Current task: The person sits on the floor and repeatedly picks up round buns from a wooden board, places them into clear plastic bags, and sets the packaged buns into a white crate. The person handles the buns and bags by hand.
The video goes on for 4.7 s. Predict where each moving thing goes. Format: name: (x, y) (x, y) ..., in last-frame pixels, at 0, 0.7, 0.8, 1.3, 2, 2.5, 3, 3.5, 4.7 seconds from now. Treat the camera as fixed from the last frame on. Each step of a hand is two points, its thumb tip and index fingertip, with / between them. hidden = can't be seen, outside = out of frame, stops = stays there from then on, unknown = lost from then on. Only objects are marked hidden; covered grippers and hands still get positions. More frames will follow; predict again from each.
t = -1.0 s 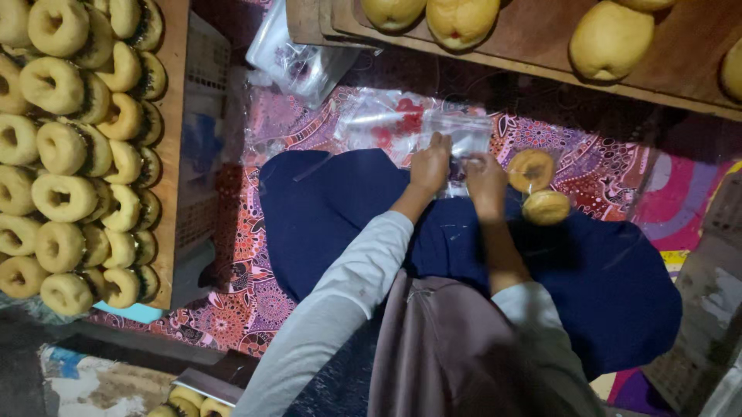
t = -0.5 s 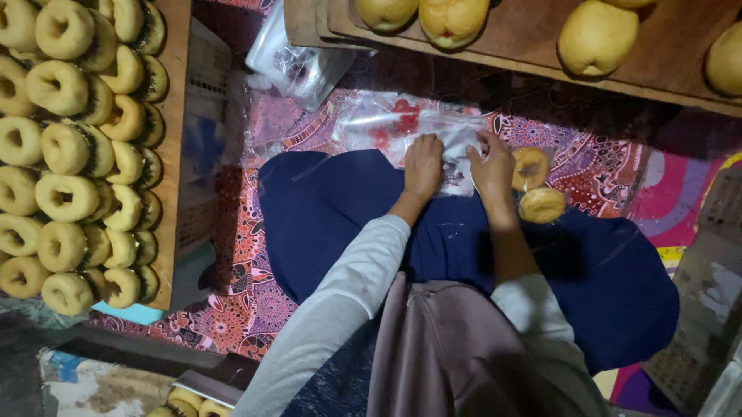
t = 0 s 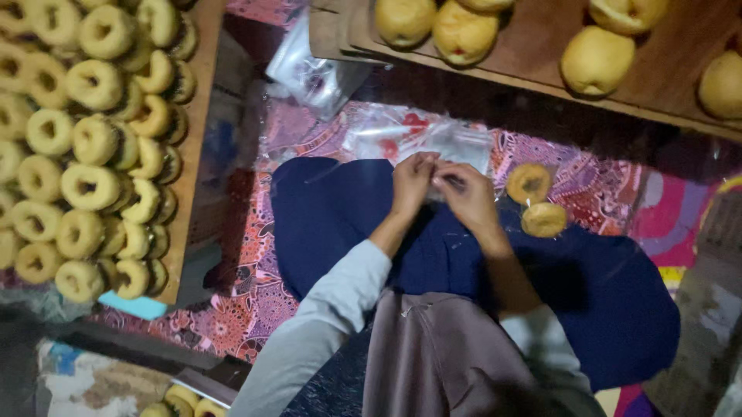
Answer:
clear plastic bag with printed logo: (439, 182) (455, 195) (496, 178) (626, 191) outside outside outside (721, 59) (340, 278)
round golden bun: hidden outside outside outside outside outside outside outside (347, 275)
left hand: (434, 159)/(440, 156) (449, 171)/(446, 167) (484, 154)/(485, 148) (647, 180)/(644, 174) outside outside outside outside/(731, 2) (318, 236)/(327, 231)
right hand: (448, 177)/(453, 165) (479, 196)/(478, 184) (529, 203)/(533, 186) (658, 153)/(682, 114) outside outside outside outside (347, 269)/(351, 262)

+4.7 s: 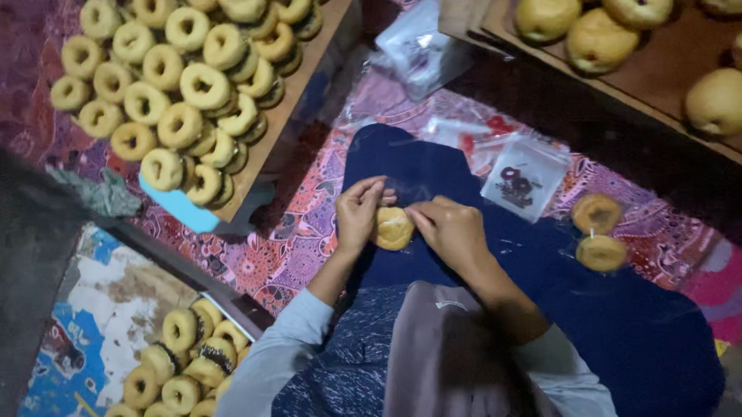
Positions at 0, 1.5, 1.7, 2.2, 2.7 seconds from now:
clear plastic bag with printed logo: (393, 222) (423, 218) (420, 213) (405, 182) (558, 211)
round golden bun: (393, 228) (422, 223) (419, 221) (403, 184) (562, 215)
left hand: (380, 181)/(388, 180) (396, 200)/(410, 201) (396, 200)/(400, 202) (373, 193)/(373, 203) (504, 169)/(501, 156)
right hand: (408, 211)/(412, 206) (450, 187)/(443, 193) (451, 197)/(445, 189) (430, 182)/(440, 194) (578, 196)/(575, 194)

